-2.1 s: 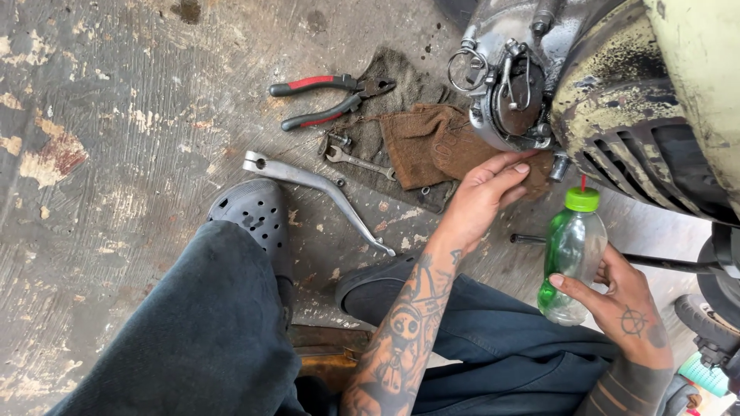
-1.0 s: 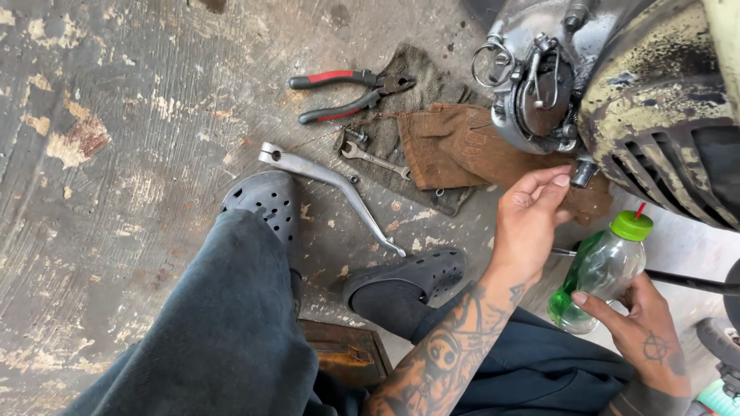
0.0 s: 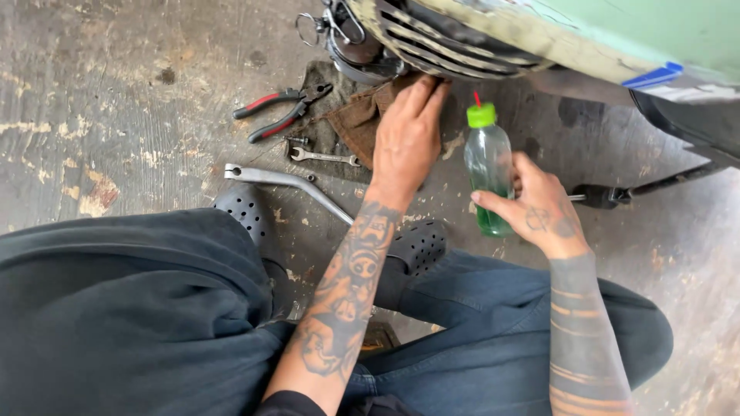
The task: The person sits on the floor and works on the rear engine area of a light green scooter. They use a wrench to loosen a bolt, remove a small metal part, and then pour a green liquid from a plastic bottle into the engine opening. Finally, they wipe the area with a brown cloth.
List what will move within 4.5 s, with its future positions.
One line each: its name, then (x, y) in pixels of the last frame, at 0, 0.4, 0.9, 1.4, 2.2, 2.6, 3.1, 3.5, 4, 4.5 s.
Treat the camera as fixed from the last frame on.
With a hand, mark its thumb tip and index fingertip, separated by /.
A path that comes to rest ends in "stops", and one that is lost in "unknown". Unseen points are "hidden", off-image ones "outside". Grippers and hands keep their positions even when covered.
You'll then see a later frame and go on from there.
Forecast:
clear plastic bottle with green cap: (489, 169) (492, 163) (497, 188) (505, 208) (507, 209) (503, 205) (499, 198) (504, 192) (519, 186) (540, 171)
brown cloth: (362, 125) (365, 126) (440, 133) (437, 120) (362, 110) (351, 115) (353, 113) (352, 117) (355, 117) (362, 120)
left hand: (435, 101)/(447, 82) (433, 100)/(434, 82) (436, 103)/(451, 85) (428, 103)/(437, 78) (399, 84)/(397, 84) (390, 86)/(388, 86) (396, 87)/(408, 90) (408, 85)/(405, 89) (416, 80)/(419, 86) (436, 91)/(427, 98)
right hand: (473, 205)/(497, 172) (479, 197)/(497, 166) (481, 222)/(497, 179) (493, 235)/(506, 182) (488, 239)/(505, 186) (484, 238)/(502, 183) (478, 230)/(497, 179) (480, 226)/(506, 179) (494, 218)/(507, 190) (509, 203)/(525, 178)

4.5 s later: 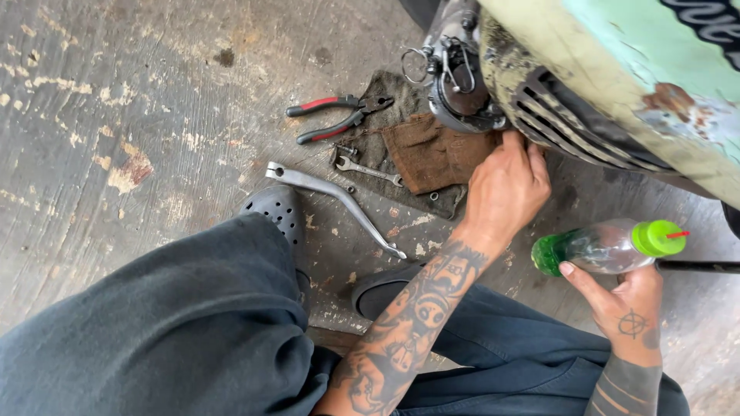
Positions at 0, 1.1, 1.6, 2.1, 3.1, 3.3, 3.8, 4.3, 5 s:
clear plastic bottle with green cap: (607, 247) (618, 233) (628, 231) (624, 233) (627, 237) (622, 235) (623, 242) (610, 237) (601, 248)
brown cloth: (439, 154) (438, 149) (440, 151) (437, 149) (435, 149) (436, 147) (451, 153) (423, 134) (481, 165)
left hand: (531, 148)/(517, 151) (526, 167)/(521, 145) (528, 170)/(535, 155) (535, 172)/(524, 148) (496, 149)/(498, 161) (521, 159)/(511, 142) (531, 157)/(528, 178) (488, 134)/(493, 114) (485, 125)/(512, 117)
right hand: (567, 270)/(587, 249) (584, 259)/(607, 230) (590, 256)/(613, 227) (587, 256)/(609, 232) (591, 260)/(618, 233) (587, 261)/(617, 227) (589, 263)/(617, 241) (564, 256)/(600, 227) (566, 268)/(609, 239)

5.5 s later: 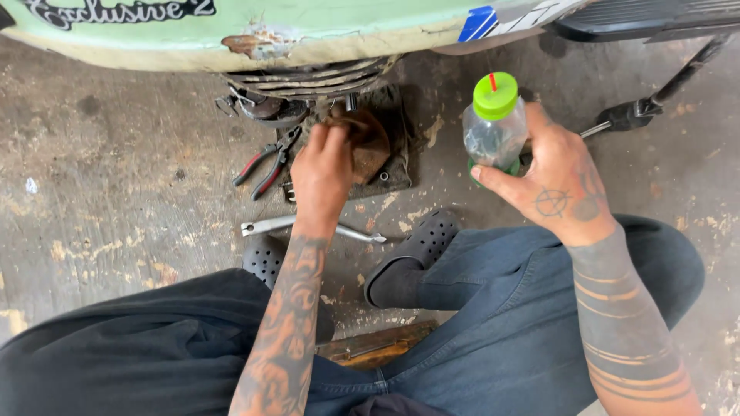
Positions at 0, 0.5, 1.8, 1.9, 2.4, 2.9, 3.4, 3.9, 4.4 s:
clear plastic bottle with green cap: (494, 129) (494, 132) (420, 149) (419, 149) (418, 147) (420, 144) (421, 140) (421, 139) (433, 139)
brown cloth: (362, 143) (372, 128) (352, 155) (351, 157) (353, 153) (354, 157) (359, 157) (361, 158) (368, 148)
left hand: (343, 143)/(341, 132) (330, 122)/(340, 119) (317, 142)/(326, 133) (316, 139)/(321, 133) (320, 130)/(328, 121) (323, 130)/(331, 122) (327, 140)/(345, 128) (333, 140)/(347, 127) (346, 114)/(344, 138)
right hand: (483, 172)/(507, 124) (484, 175)/(507, 128) (432, 177)/(447, 138) (431, 178)/(445, 138) (432, 175)/(448, 140) (441, 168)/(452, 135) (446, 166)/(455, 130) (447, 164)/(454, 128) (452, 173)/(468, 140)

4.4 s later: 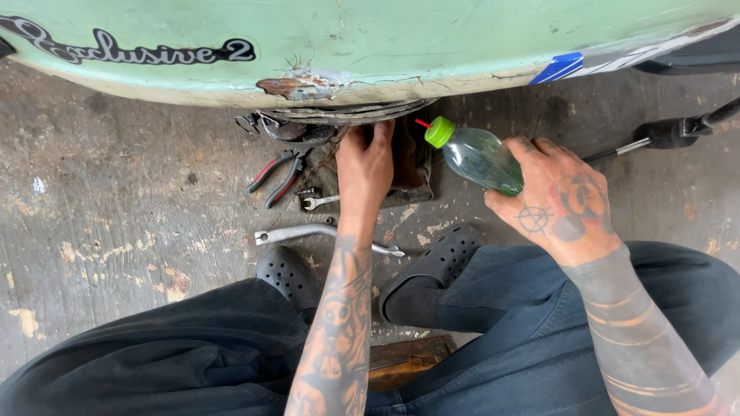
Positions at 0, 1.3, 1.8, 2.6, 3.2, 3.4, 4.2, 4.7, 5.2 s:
clear plastic bottle with green cap: (476, 157) (509, 162) (512, 171) (516, 166) (510, 171) (506, 172) (500, 174) (495, 172) (494, 166)
brown cloth: (402, 159) (407, 146) (406, 137) (401, 143) (396, 153) (333, 155) (329, 154) (381, 128) (321, 163)
left hand: (382, 124)/(376, 147) (389, 111)/(386, 121) (388, 117)/(376, 124) (364, 112)/(358, 115) (383, 120)/(379, 135) (376, 144)/(377, 157) (377, 135)/(356, 118) (355, 108)/(372, 113) (366, 140)/(359, 124)
right hand: (495, 194)/(515, 160) (512, 210)/(528, 160) (508, 214)/(526, 167) (505, 213)/(531, 171) (496, 213)/(522, 168) (491, 215)/(521, 174) (484, 216)/(508, 176) (484, 214)/(504, 176) (483, 207)/(504, 163)

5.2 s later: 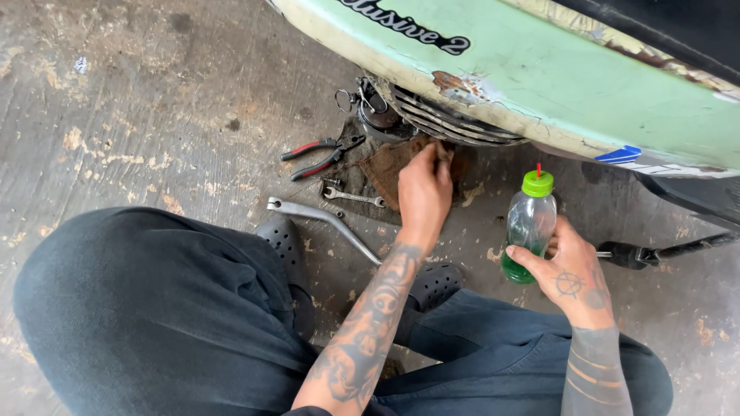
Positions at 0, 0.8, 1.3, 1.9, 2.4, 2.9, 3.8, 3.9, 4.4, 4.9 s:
clear plastic bottle with green cap: (530, 226) (530, 233) (523, 240) (526, 239) (528, 235) (616, 233) (629, 231) (609, 235) (567, 252) (590, 225)
brown cloth: (393, 168) (387, 167) (394, 174) (387, 170) (423, 187) (462, 181) (420, 189) (428, 194) (452, 262) (444, 254)
left hand: (442, 165)/(440, 152) (421, 171)/(425, 161) (450, 172)/(444, 150) (440, 170)/(432, 149) (491, 199)/(487, 200) (468, 175)/(468, 156) (426, 221)/(420, 202) (426, 234)/(424, 217) (461, 259)/(441, 233) (436, 244)/(430, 221)
right hand: (512, 255)/(535, 228) (520, 254)/(541, 227) (514, 257)/(535, 228) (516, 259)/(538, 234) (516, 262)/(538, 232) (529, 257)/(555, 241) (522, 250)/(535, 227) (510, 247)/(520, 226) (498, 247)/(516, 250) (506, 231)/(529, 199)

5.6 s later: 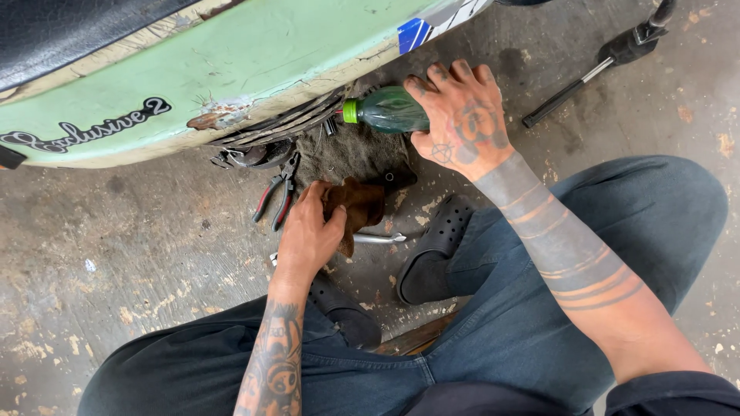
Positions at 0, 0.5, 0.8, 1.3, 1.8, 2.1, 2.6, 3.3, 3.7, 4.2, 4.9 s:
clear plastic bottle with green cap: (390, 111) (433, 99) (447, 120) (465, 136) stops
brown cloth: (358, 206) (354, 206) (353, 208) (356, 217) (330, 216) (325, 202) (344, 216) (327, 222) (342, 194) (337, 180) (334, 156)
left hand: (338, 210)/(329, 191) (335, 210)/(329, 192) (338, 214)/(327, 198) (332, 202)/(334, 192) (309, 192)/(324, 182) (285, 200)/(302, 183) (326, 240)/(307, 195) (306, 231)/(314, 219) (328, 206)/(317, 194) (326, 184)/(315, 169) (323, 172)/(316, 158)
right hand: (425, 125)/(411, 78) (448, 127)/(440, 86) (443, 145)/(453, 113) (457, 159)/(483, 159) (337, 240)/(341, 184) (350, 215)/(345, 194) (352, 184)/(338, 179) (345, 226)/(312, 197) (350, 154)/(351, 144) (335, 122)/(349, 105) (343, 113)/(372, 109)

